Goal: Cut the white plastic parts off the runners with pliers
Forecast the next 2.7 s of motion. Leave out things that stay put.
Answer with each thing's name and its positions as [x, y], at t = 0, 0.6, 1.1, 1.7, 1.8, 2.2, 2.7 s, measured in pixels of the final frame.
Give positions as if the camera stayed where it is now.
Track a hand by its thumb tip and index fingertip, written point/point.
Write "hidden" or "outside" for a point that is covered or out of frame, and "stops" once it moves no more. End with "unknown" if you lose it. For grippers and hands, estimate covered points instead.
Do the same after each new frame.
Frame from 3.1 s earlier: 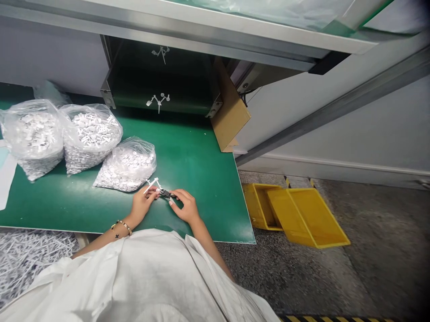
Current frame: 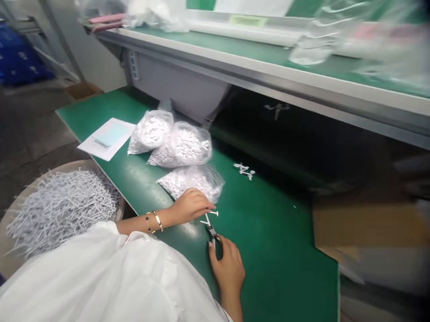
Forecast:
black-handled cutting pliers: [215, 241] [215, 242] [215, 242] [213, 239] [212, 238] [213, 230] [214, 228]
white plastic runner: [208, 216] [50, 170] hidden hidden hidden hidden hidden
white plastic runner: [245, 171] [245, 171] [245, 171] [245, 171] [245, 171] [249, 165] [238, 195]
left hand: [210, 210]/[213, 209] [40, 175]/[44, 172] unknown
right hand: [211, 243]/[217, 235] [211, 243]/[217, 236] [210, 244]/[216, 237] [211, 241]/[215, 233] [211, 241]/[215, 233] [207, 238]/[215, 230] [206, 235]/[218, 228]

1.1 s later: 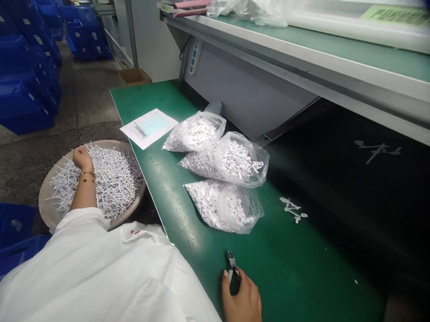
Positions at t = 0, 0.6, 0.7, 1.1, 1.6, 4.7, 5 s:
black-handled cutting pliers: [233, 273] [233, 269] [232, 268] [235, 259] [236, 257] [236, 268] [233, 261]
white plastic runner: [293, 210] [293, 210] [293, 210] [307, 205] [277, 233] [248, 253] [248, 250]
right hand: [227, 273]/[235, 267] [229, 270]/[235, 264] [229, 271]/[235, 264] [225, 265]/[237, 261] [225, 261]/[241, 259] unknown

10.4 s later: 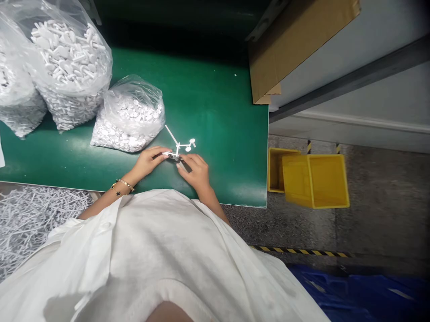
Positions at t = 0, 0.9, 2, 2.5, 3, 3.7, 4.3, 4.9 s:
black-handled cutting pliers: [177, 159] [178, 159] [180, 162] [178, 161] [197, 166] [188, 156] [181, 156] [182, 156]
white plastic runner: [179, 146] [186, 135] [186, 135] [186, 135] [186, 135] [172, 141] [169, 143] [168, 145]
small white plastic part: [166, 154] [165, 154] [73, 115] hidden hidden hidden hidden hidden
left hand: [169, 156]/[172, 153] [168, 155]/[171, 152] [84, 118]/[75, 107] outside [180, 147]/[185, 140] [172, 146]/[172, 143] [170, 146]/[169, 145] [171, 147]/[170, 147]
right hand: [179, 163]/[177, 157] [178, 164]/[177, 156] [180, 164]/[178, 158] [179, 164]/[176, 158] [191, 165]/[192, 159] [186, 160]/[186, 154] [181, 160]/[181, 155] [181, 161]/[180, 154]

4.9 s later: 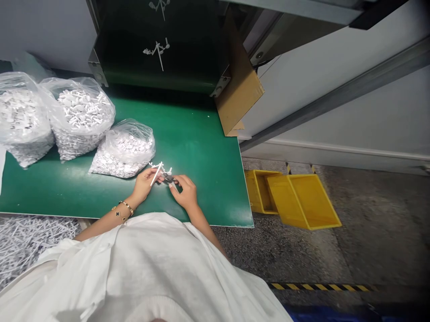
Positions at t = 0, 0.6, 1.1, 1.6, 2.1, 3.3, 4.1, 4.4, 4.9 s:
white plastic runner: [159, 171] [158, 173] [158, 173] [159, 171] [159, 173] [158, 171] [157, 171] [163, 186] [162, 193]
left hand: [162, 173]/[162, 173] [161, 174]/[161, 174] [162, 174]/[161, 175] [161, 174]/[161, 173] [158, 180]/[155, 182] [165, 177]/[169, 175] [157, 170]/[158, 164] [158, 177]/[163, 170] [164, 186]/[169, 185]

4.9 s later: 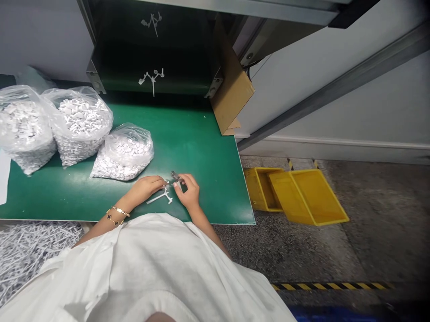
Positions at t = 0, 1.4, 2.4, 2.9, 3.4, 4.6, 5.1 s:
white plastic runner: [163, 194] [166, 185] [166, 185] [165, 185] [164, 189] [161, 192] [152, 200]
left hand: [164, 187]/[169, 185] [159, 178]/[160, 174] [159, 178]/[159, 175] [159, 178]/[160, 175] [160, 177]/[159, 175] [152, 187]/[161, 182] [155, 196]/[160, 195]
right hand: [176, 182]/[176, 177] [169, 186]/[168, 180] [169, 186]/[167, 181] [169, 187]/[167, 182] [170, 184]/[170, 180] [172, 183]/[172, 177] [172, 184]/[174, 178]

